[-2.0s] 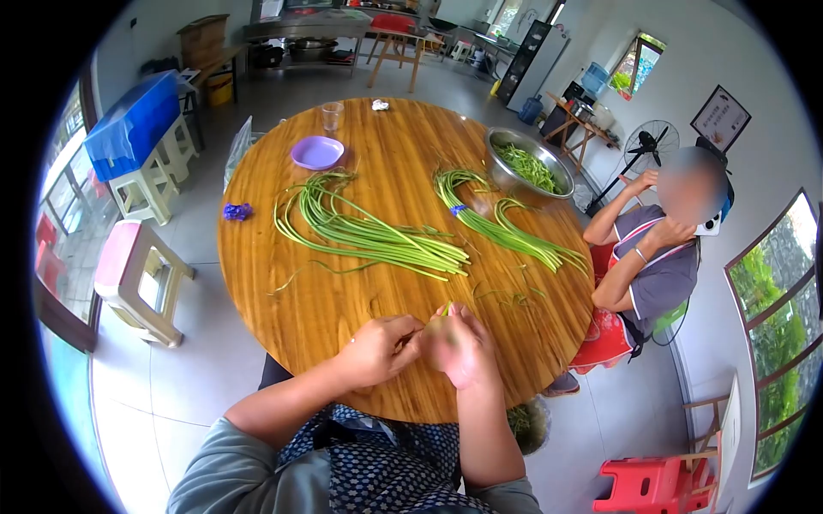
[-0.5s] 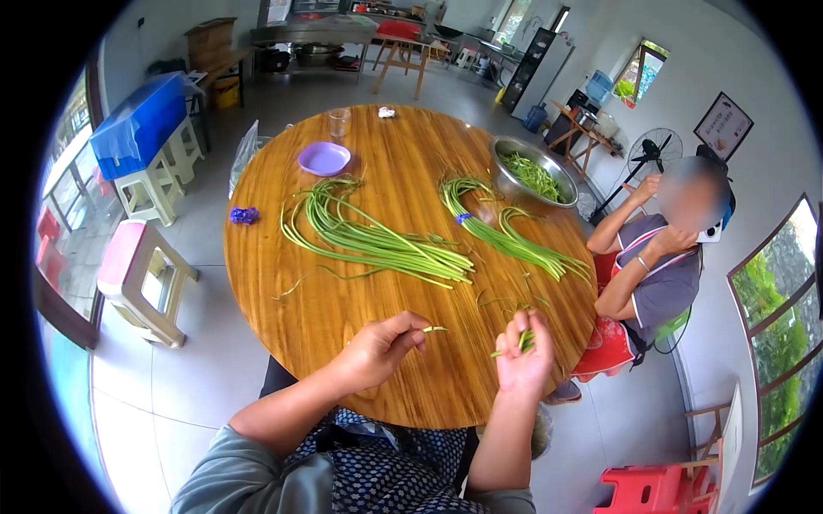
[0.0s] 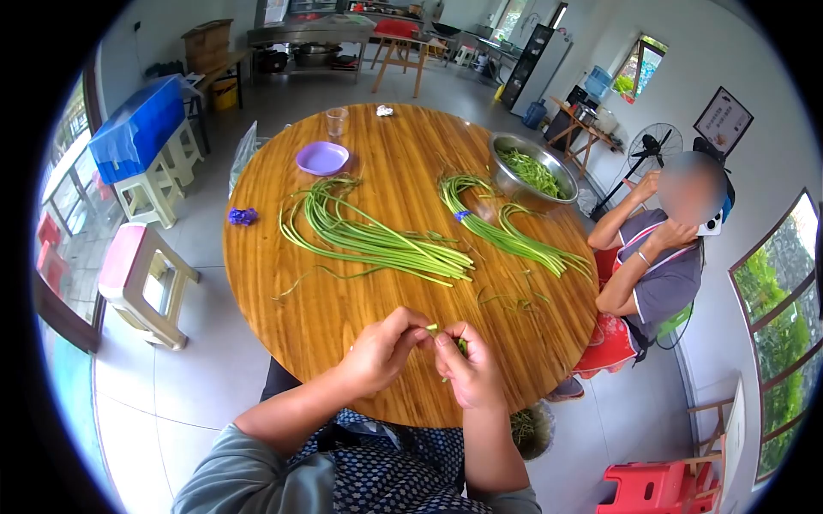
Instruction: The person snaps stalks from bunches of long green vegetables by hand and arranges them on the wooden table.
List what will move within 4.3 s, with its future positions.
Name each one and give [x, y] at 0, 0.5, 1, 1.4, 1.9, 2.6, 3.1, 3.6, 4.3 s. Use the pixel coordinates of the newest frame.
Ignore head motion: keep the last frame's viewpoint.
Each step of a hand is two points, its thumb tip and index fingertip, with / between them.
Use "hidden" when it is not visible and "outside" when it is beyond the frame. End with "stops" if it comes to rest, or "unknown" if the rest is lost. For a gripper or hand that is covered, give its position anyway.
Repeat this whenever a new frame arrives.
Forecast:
short green garlic scape stalk: [430, 329] [424, 326] [452, 367] [437, 359] [438, 371] hidden hidden hidden hidden
handful of snapped green stalk pieces: [460, 347] [471, 361] [482, 374] [476, 372] [468, 368] [494, 332] hidden hidden hidden
left hand: [423, 337]/[423, 331] [414, 330]/[425, 322] [445, 381]/[446, 366] [439, 366]/[436, 364] [419, 375]/[434, 372] [426, 292]/[427, 285] [402, 281]/[418, 264] [433, 310]/[432, 288] [413, 251]/[426, 243]
right hand: [441, 338]/[440, 340] [598, 415]/[597, 415] [457, 365]/[458, 363] [445, 358]/[448, 355] [448, 364]/[450, 361] [509, 307]/[497, 310] [535, 174]/[529, 177] [513, 336]/[513, 337] [574, 409]/[582, 404]

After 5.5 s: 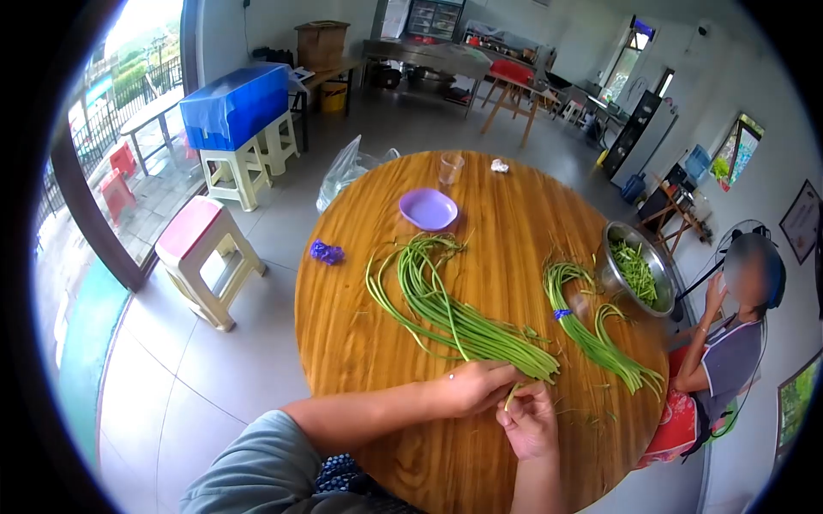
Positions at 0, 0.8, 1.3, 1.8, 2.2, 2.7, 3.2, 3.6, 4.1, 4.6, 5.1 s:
long green garlic scape stalk: [453, 332] [462, 333] [464, 332] [466, 327] [469, 352] [473, 362] [455, 351] [460, 359] [450, 371] [452, 378] [453, 378]
handful of snapped green stalk pieces: hidden hidden hidden hidden hidden hidden hidden [547, 405] [549, 411] [538, 418] [568, 416]
left hand: [508, 391]/[519, 380] [504, 389]/[514, 376] [497, 381]/[508, 375] [504, 363]/[512, 354] [515, 397]/[528, 387] [515, 418]/[522, 409] [508, 400]/[518, 388] [509, 401]/[522, 390] [508, 409]/[515, 398] [515, 399]/[516, 391] [509, 403]/[517, 392]
right hand: [516, 404]/[521, 393] [558, 389]/[557, 384] [537, 396]/[537, 396] [626, 423]/[629, 422] outside [589, 445]/[584, 438] [517, 402]/[519, 406] [556, 401]/[549, 392] [539, 399]/[533, 409] [527, 403]/[524, 405] [576, 402]/[578, 392]

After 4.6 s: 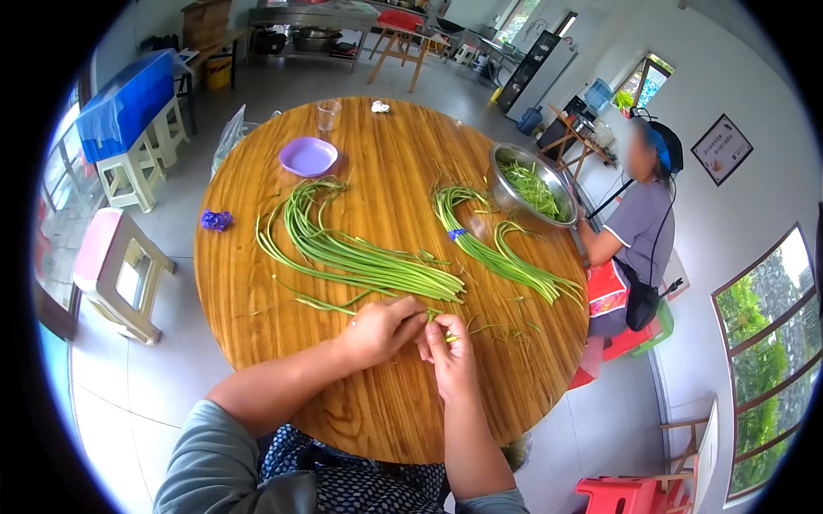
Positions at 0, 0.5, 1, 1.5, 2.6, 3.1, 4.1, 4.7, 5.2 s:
long green garlic scape stalk: [352, 312] [353, 312] [342, 318] [352, 319] [335, 316] [359, 321] [352, 315] [355, 318] [346, 321]
handful of snapped green stalk pieces: [450, 337] [482, 330] [450, 340] hidden [450, 331] [463, 327] [448, 342] [439, 334] [449, 348]
left hand: [420, 320]/[420, 312] [416, 326]/[421, 314] [414, 309]/[418, 303] [414, 316]/[424, 305] [413, 316]/[410, 312] [416, 335]/[422, 328] [406, 307]/[414, 295] [403, 295]/[407, 291] [405, 306]/[413, 292]
right hand: [434, 323]/[433, 326] [486, 315]/[486, 304] [431, 332]/[430, 336] [572, 434]/[569, 433] [433, 311]/[436, 316] [451, 304]/[446, 315] [446, 312]/[440, 320] [423, 324]/[422, 330] [567, 449]/[565, 453]

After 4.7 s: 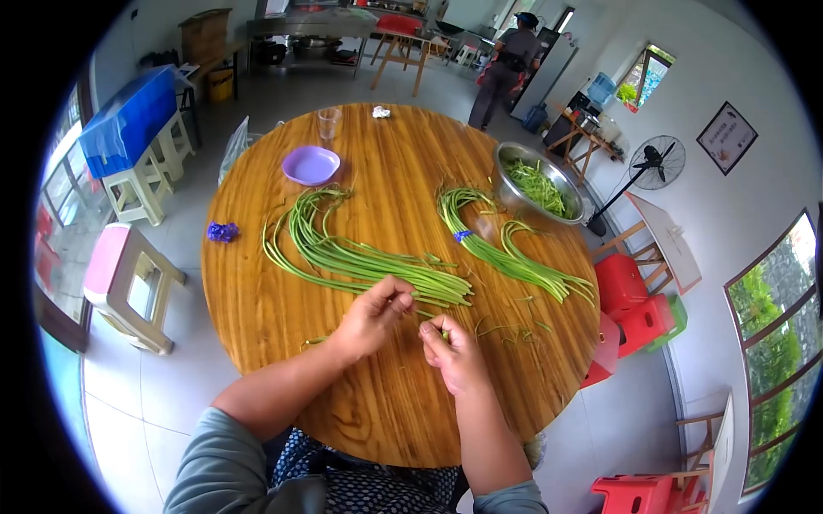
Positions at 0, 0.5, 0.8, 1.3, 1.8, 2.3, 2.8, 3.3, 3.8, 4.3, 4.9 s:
long green garlic scape stalk: [360, 324] [351, 327] [387, 322] [390, 342] [390, 324] [401, 330] [399, 322] [385, 323] [386, 326] [402, 328] [458, 386]
handful of snapped green stalk pieces: [445, 337] [454, 351] [461, 361] [472, 378] [463, 374] [470, 360] [471, 348] [451, 363] [457, 377] [459, 387] [477, 396]
left hand: [407, 299]/[412, 295] [409, 311]/[417, 296] [425, 325]/[433, 313] [434, 362]/[444, 350] [420, 326]/[425, 315] [431, 361]/[433, 347] [444, 350]/[441, 340] [412, 357]/[421, 343] [410, 342]/[419, 331] [402, 331]/[410, 321] [448, 399]/[462, 373]
right hand: [428, 328]/[428, 334] [580, 449]/[578, 453] [593, 410]/[582, 421] [471, 347]/[458, 363] [471, 346]/[462, 343] [463, 341]/[464, 352] [477, 330]/[467, 336] [447, 344]/[445, 349] [465, 348]/[454, 350] [445, 380]/[443, 382] [571, 428]/[562, 426]

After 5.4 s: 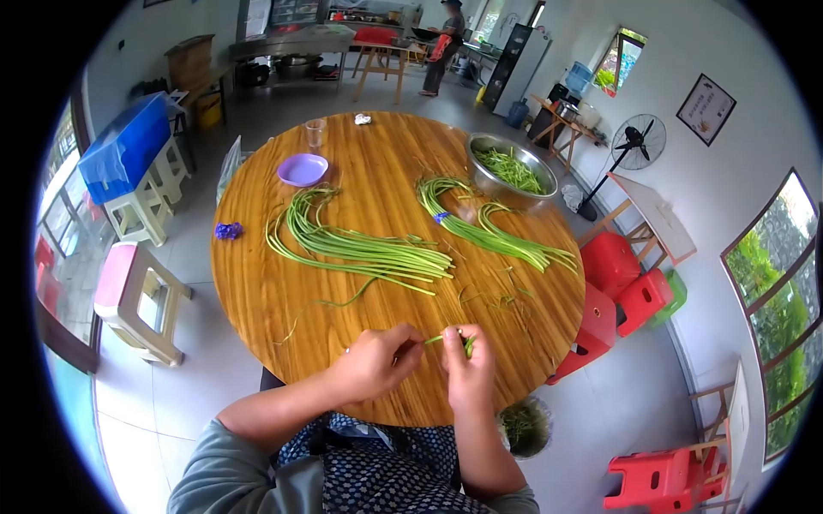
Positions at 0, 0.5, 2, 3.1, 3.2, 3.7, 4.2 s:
long green garlic scape stalk: [430, 341] [441, 338] [410, 326] [422, 353] [422, 355] hidden hidden
handful of snapped green stalk pieces: [468, 346] [474, 332] [446, 366] [448, 355] stops
left hand: [417, 353]/[418, 342] [431, 348]/[428, 340] [404, 313]/[405, 301] [413, 361]/[416, 357] [413, 359]/[414, 354] [406, 341]/[411, 334] [413, 344]/[415, 338]
right hand: [442, 335]/[443, 338] [467, 322]/[460, 328] [425, 360]/[429, 360] [435, 340]/[434, 347] [428, 345]/[430, 351] [428, 341]/[429, 347] [434, 332]/[430, 339]

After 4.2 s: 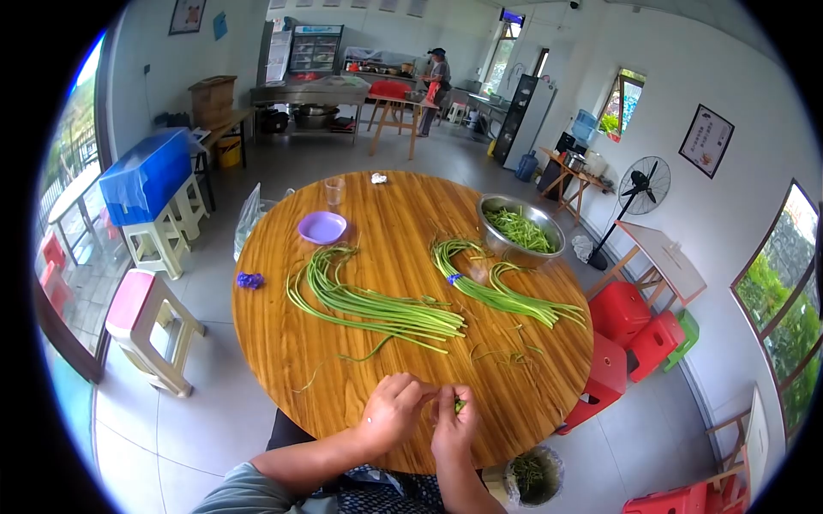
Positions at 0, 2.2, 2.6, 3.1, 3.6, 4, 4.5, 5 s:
handful of snapped green stalk pieces: [458, 406] hidden [513, 450] [507, 402] [561, 260] hidden hidden hidden
left hand: [426, 398]/[429, 392] [381, 366]/[388, 360] [454, 422]/[456, 410] [427, 353]/[431, 344] [419, 347]/[418, 330] [419, 354]/[421, 343] [416, 366]/[419, 358] [406, 338]/[409, 327]
right hand: [446, 388]/[442, 394] [599, 444]/[599, 444] [503, 431]/[498, 430] [516, 381]/[506, 384] [578, 239]/[563, 241] [535, 240]/[537, 237] [426, 330]/[426, 323] [425, 332]/[425, 327]

